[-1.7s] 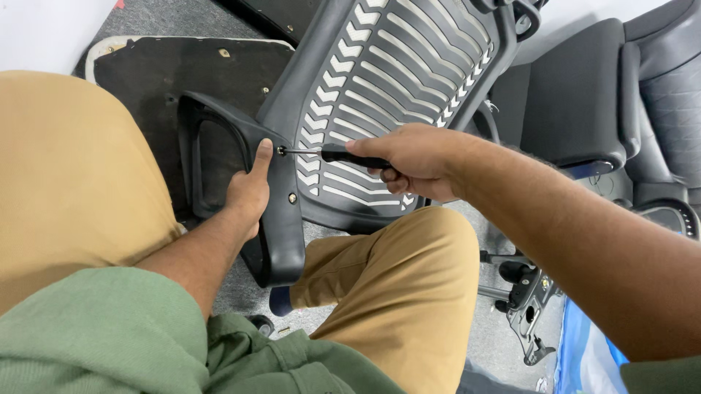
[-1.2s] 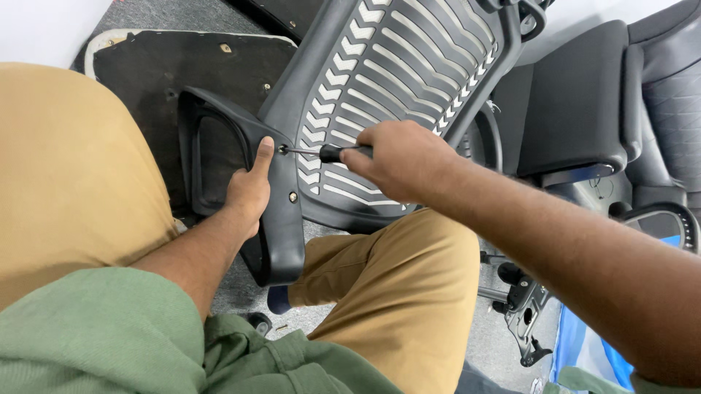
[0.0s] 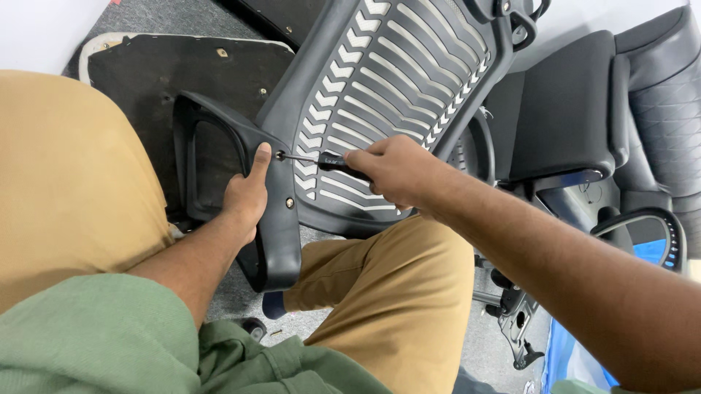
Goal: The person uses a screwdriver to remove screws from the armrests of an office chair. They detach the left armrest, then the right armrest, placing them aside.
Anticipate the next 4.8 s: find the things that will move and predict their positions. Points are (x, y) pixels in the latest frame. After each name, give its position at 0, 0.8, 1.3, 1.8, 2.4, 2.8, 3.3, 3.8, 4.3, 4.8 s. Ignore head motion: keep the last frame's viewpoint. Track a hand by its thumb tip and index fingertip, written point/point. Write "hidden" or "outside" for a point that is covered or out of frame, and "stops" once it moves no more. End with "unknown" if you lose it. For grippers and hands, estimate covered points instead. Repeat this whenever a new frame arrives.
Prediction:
black-handled screwdriver: (331, 162) (329, 166) (328, 159) (323, 160) (310, 138) (322, 142) (304, 191) (315, 194) (334, 202) (343, 213)
black plastic loop armrest: (254, 177) (255, 171) (254, 171) (255, 163) (261, 144) (267, 151) (248, 155) (249, 159) (252, 164) (257, 161)
slatted chair backrest: (386, 101) (378, 94) (376, 94) (351, 84) (292, 69) (295, 58) (331, 107) stops
left hand: (265, 147)/(252, 181) (263, 142)/(251, 175) (261, 142)/(250, 175) (251, 136)/(244, 167) (246, 116)/(258, 145) (255, 129)/(262, 150) (240, 137)/(245, 138) (240, 141)/(247, 146) (238, 142)/(251, 153) (239, 135)/(256, 148)
right hand: (350, 157)/(353, 177) (344, 177)/(346, 158) (348, 180)/(366, 169) (349, 193)/(349, 162) (337, 174)/(340, 145) (349, 176)/(349, 142) (331, 220)/(326, 188) (340, 220)/(338, 190) (357, 214)/(363, 211) (360, 230)/(357, 245)

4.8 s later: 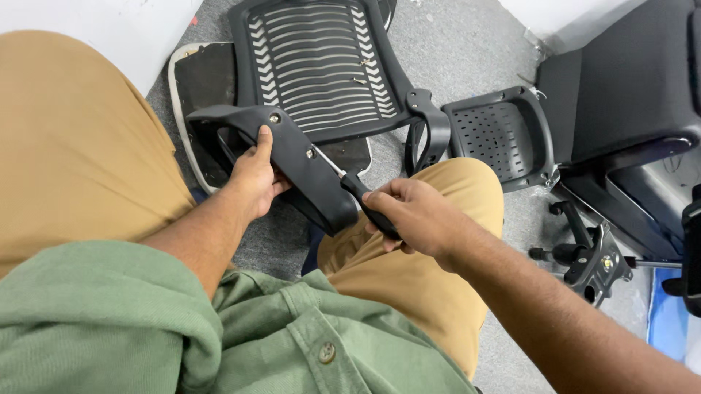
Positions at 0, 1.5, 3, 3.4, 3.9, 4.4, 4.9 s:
black-handled screwdriver: (353, 184) (353, 175) (323, 163) (320, 143) (315, 141) (320, 136) (320, 132)
left hand: (264, 129)/(282, 142) (243, 119)/(271, 145) (246, 117)/(275, 146) (248, 118)/(273, 148) (250, 114)/(276, 148) stops
right hand: (369, 198)/(369, 215) (374, 181)/(373, 206) (320, 167)/(315, 182) (321, 159)/(306, 151) (309, 151)/(302, 160) (305, 161)/(301, 150) (309, 147)/(308, 150)

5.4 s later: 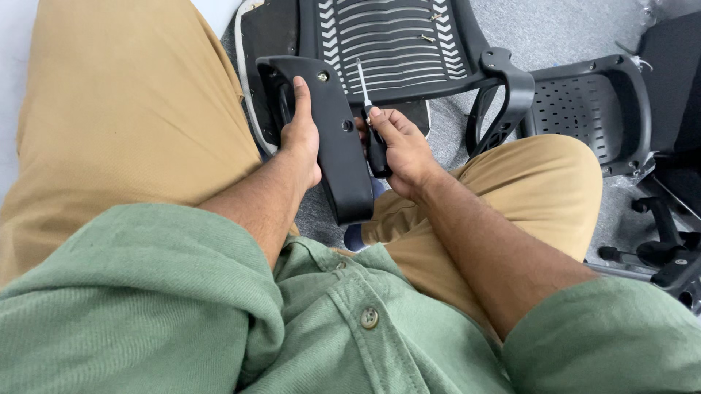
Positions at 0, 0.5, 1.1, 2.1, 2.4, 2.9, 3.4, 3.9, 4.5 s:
black-handled screwdriver: (370, 123) (381, 121) (394, 129) (378, 110) (378, 107) (378, 105) (375, 105) (378, 103) (382, 107)
black plastic loop armrest: (330, 129) (331, 131) (333, 132) (338, 148) (338, 149) (341, 153) stops
small metal screw: (323, 77) (323, 77) (323, 77) (323, 77) (323, 77) (356, 105) (355, 105) (346, 86) hidden
left hand: (295, 78)/(327, 114) (299, 79)/(318, 117) (305, 81)/(308, 120) (320, 100)/(346, 134) (321, 102)/(341, 136) (338, 107)/(310, 86) (350, 117)/(338, 113) (346, 90)/(335, 100) (353, 93)/(338, 99)
right hand: (374, 109)/(366, 122) (380, 131)/(389, 115) (379, 133)/(382, 122) (353, 92)/(362, 122) (353, 94)/(362, 122) (352, 97)/(364, 121) (348, 96)/(356, 119) (354, 90)/(360, 117) (360, 91)/(362, 111)

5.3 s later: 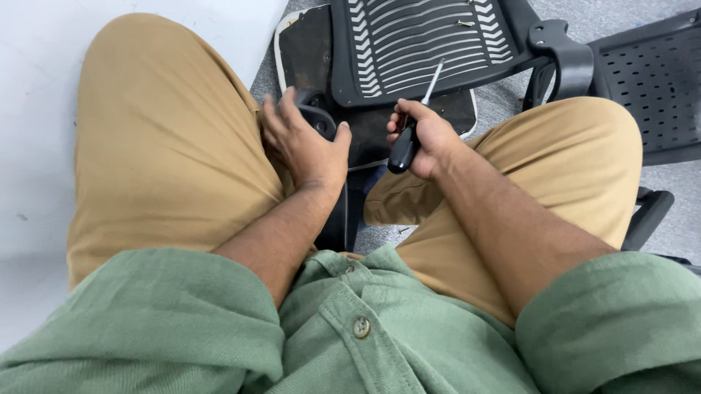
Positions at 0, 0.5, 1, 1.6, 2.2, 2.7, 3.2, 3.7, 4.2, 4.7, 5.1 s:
black-handled screwdriver: (414, 126) (450, 102) (495, 72) (494, 85) (488, 94) (485, 94) (465, 102) (420, 153) (408, 153) (392, 148) (393, 148)
black plastic loop armrest: (332, 170) (331, 159) (336, 154) (333, 152) (332, 153) (332, 148) (332, 153) (328, 157) stops
small metal screw: hidden hidden hidden (492, 61) (487, 69) (482, 74) hidden hidden hidden (409, 126) (392, 119)
small metal screw: hidden hidden hidden (488, 56) (481, 64) (475, 69) hidden hidden hidden (401, 124) hidden
left hand: (344, 128)/(289, 90) (355, 131)/(275, 96) (359, 133)/(282, 93) (355, 135)/(278, 95) (354, 136)/(279, 94) (356, 129)/(278, 91) (360, 123)/(280, 93) (352, 122)/(273, 97) stops
right hand: (400, 99)/(397, 110) (448, 74)/(440, 75) (518, 55)/(504, 54) (516, 60)/(498, 42) (510, 70)/(491, 50) (503, 71)/(486, 51) (468, 76)/(458, 75) (421, 136)/(415, 132) (411, 135)/(404, 128) (421, 124)/(414, 124) (424, 124)/(411, 119)

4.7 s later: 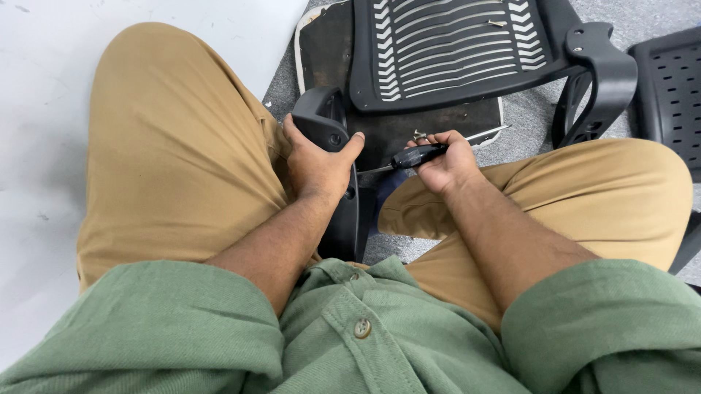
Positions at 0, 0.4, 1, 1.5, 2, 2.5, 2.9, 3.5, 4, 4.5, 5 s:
black-handled screwdriver: (407, 159) (408, 159) (429, 157) (378, 174) (400, 151) (437, 130) (429, 135) (404, 151) (390, 158) (377, 156) (387, 151)
black plastic loop armrest: (338, 170) (339, 172) (332, 167) (338, 168) (359, 160) (375, 106) (370, 106) (347, 101) (341, 107) (322, 122) (306, 117)
small metal screw: (421, 139) (402, 133) (421, 131) stops
left hand: (361, 140)/(286, 115) (361, 140)/(286, 116) (350, 131)/(277, 113) (362, 120)/(302, 115) (335, 106)/(318, 112) (341, 166)/(344, 188) (340, 158)/(348, 161) (318, 149)/(321, 152) (309, 157)/(300, 171) (353, 168)/(296, 158) (324, 179)/(288, 122)
right hand: (437, 135)/(430, 134) (440, 134)/(427, 130) (420, 146)/(410, 148) (356, 169)/(352, 168) (374, 150)/(365, 153) (418, 110)/(392, 116) (410, 119)/(398, 121) (384, 140)/(383, 136) (369, 158)/(373, 144) (357, 168)/(350, 142) (371, 158)/(368, 144)

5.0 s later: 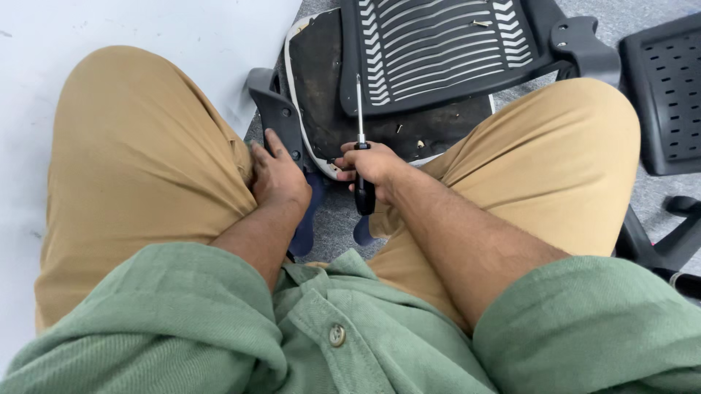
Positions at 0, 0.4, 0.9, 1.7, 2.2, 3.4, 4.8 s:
black-handled screwdriver: (363, 153) (361, 152) (360, 140) (362, 139) (457, 131) (524, 128) (491, 159)
black plastic loop armrest: (282, 126) (273, 128) (276, 119) (264, 112) hidden hidden hidden
slatted chair backrest: (440, 36) (440, 36) (440, 36) (440, 36) (440, 36) (440, 36) (407, 13)
black armrest with lattice bracket: (586, 51) (586, 51) (586, 51) (586, 51) (586, 51) (586, 51) (482, 53)
left hand: (303, 184)/(264, 132) (302, 184)/(300, 167) (285, 211)/(297, 171) (328, 205)/(314, 186) (390, 195)/(379, 187) (472, 117)/(468, 133) (445, 139)/(449, 149)
right hand: (347, 160)/(345, 148) (345, 153)/(342, 162) (344, 142)/(345, 156) (347, 141)/(346, 151) (445, 142)/(448, 147) (533, 137)/(539, 151) (502, 163)/(511, 179)

